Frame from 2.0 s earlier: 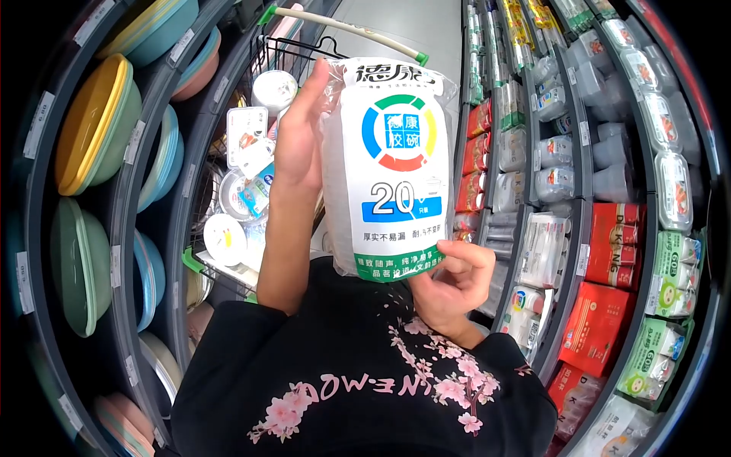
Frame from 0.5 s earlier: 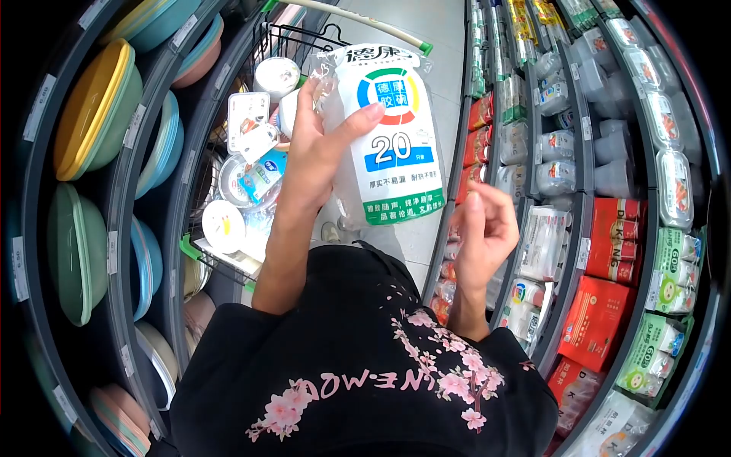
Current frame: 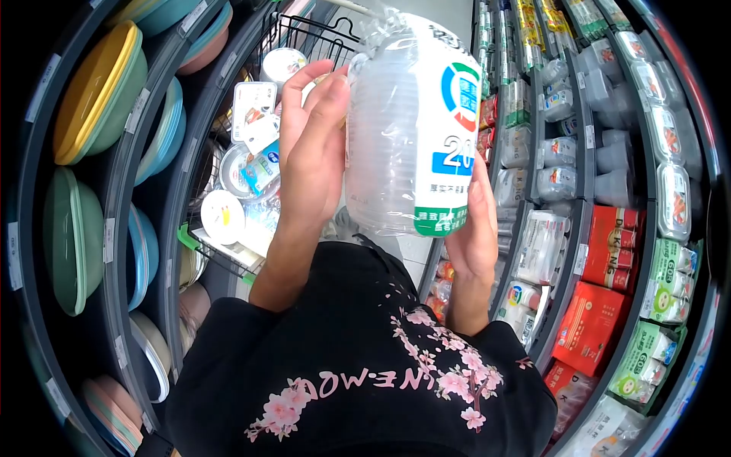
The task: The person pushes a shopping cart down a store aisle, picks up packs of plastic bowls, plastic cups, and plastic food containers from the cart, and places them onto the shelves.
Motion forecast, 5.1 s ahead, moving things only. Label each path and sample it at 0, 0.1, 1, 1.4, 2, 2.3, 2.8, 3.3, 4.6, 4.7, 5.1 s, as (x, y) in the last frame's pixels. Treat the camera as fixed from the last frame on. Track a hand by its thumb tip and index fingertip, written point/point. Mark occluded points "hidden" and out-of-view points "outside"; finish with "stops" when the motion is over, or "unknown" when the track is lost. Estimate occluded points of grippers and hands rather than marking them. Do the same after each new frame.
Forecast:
bagged pack of 20 clear plastic bowls: (411, 128) (406, 128) (385, 130) (399, 133) (415, 149) (421, 154) (407, 142) (418, 141) (551, 91) (567, 95) (600, 141)
left hand: (338, 86)/(327, 64) (356, 101)/(339, 68) (337, 149)/(310, 82) (375, 193)/(323, 100) (390, 233)/(359, 152) (401, 232)/(382, 157) (335, 150)/(330, 88) (384, 149)/(352, 83) (549, 86)/(519, 47) (566, 90)/(543, 53) (596, 129)/(590, 108)
right hand: (473, 181)/(464, 142) (471, 184)/(460, 142) (452, 182)/(437, 135) (476, 182)/(432, 142) (480, 191)/(434, 152) (482, 190)/(439, 153) (484, 209)/(484, 141) (464, 204)/(485, 141) (561, 136)/(569, 118) (573, 138)/(582, 125) (595, 168)/(605, 171)

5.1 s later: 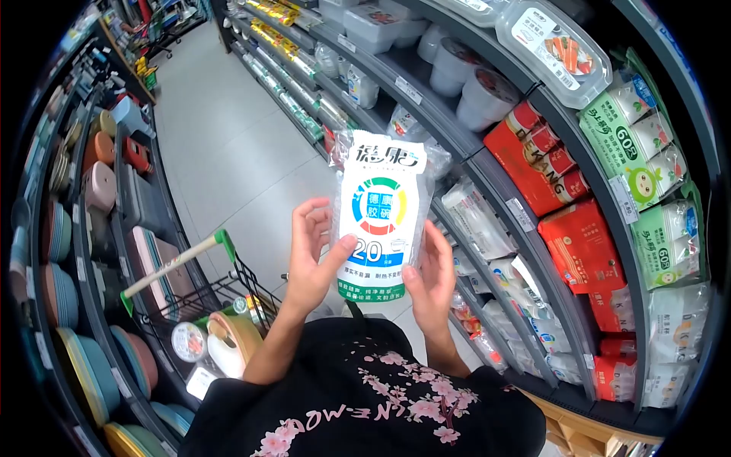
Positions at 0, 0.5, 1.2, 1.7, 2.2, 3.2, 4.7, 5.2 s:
bagged pack of 20 clear plastic bowls: (379, 217) (332, 133) (348, 116) (366, 98) (372, 94) (372, 98) hidden hidden
left hand: (352, 238)/(328, 197) (319, 140)/(315, 132) (338, 119)/(342, 107) (367, 95)/(367, 88) (372, 95)/(377, 84) (372, 98)/(375, 93) (209, 159)/(238, 216) (203, 130)/(197, 201)
right hand: (404, 269)/(427, 224) (343, 160)/(367, 138) (351, 125)/(366, 125) (367, 98)/(386, 103) (374, 96)/(391, 101) (372, 102)/(387, 104) (202, 154)/(228, 224) unknown

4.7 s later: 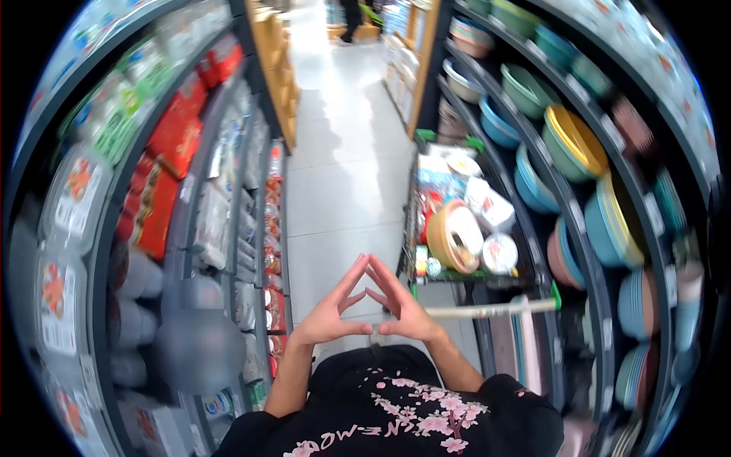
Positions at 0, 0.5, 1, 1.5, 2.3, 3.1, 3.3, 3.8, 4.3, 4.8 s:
left hand: (376, 332)/(365, 258) (375, 380)/(412, 306) (400, 374)/(431, 303) (491, 325)/(501, 274) (446, 205)/(466, 194) (459, 247)/(486, 231) (488, 308)/(509, 283) (521, 345)/(536, 317) (507, 248)/(493, 239) (509, 250)/(484, 241)

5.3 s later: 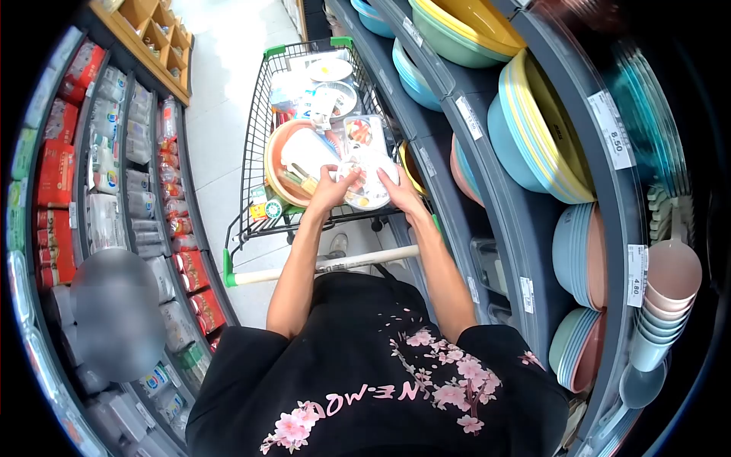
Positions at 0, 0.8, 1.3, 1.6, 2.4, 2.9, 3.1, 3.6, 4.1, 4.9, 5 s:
stack of round translucent food containers with salmon label: (367, 181) (379, 242) (359, 353) (356, 378) (269, 416) (248, 431) (224, 435) (199, 429) (148, 394) (112, 377) (113, 374)
left hand: (361, 170)/(340, 170) (454, 372)/(421, 369) (398, 454)/(295, 425) outside outside outside outside outside (148, 451)/(136, 440) (108, 424)/(103, 415) (108, 413)/(101, 410)
right hand: (380, 171)/(388, 168) (452, 275)/(404, 241) (396, 409)/(396, 357) (379, 425)/(360, 387) (285, 432)/(269, 435) outside/(247, 445) outside/(219, 436) (188, 433)/(188, 424) (120, 385)/(126, 375) (110, 386)/(85, 356) (114, 383)/(86, 357)

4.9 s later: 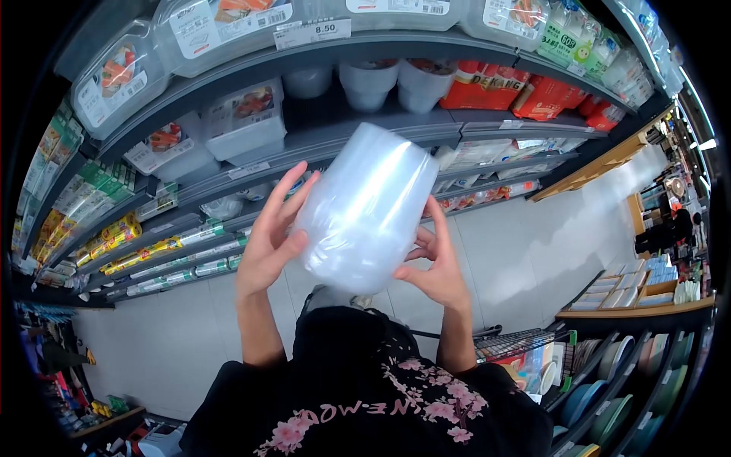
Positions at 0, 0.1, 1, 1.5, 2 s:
stack of round translucent food containers with salmon label: (363, 208) (364, 199) (333, 126) (324, 122) (323, 104)
left hand: (305, 230)/(299, 164) (328, 229)/(310, 160) (287, 142)/(299, 134) (286, 132)/(287, 117) (294, 115)/(285, 115)
right hand: (393, 273)/(430, 192) (386, 265)/(422, 184) (380, 150)/(382, 119) (366, 151)/(368, 106) (353, 88)/(349, 97)

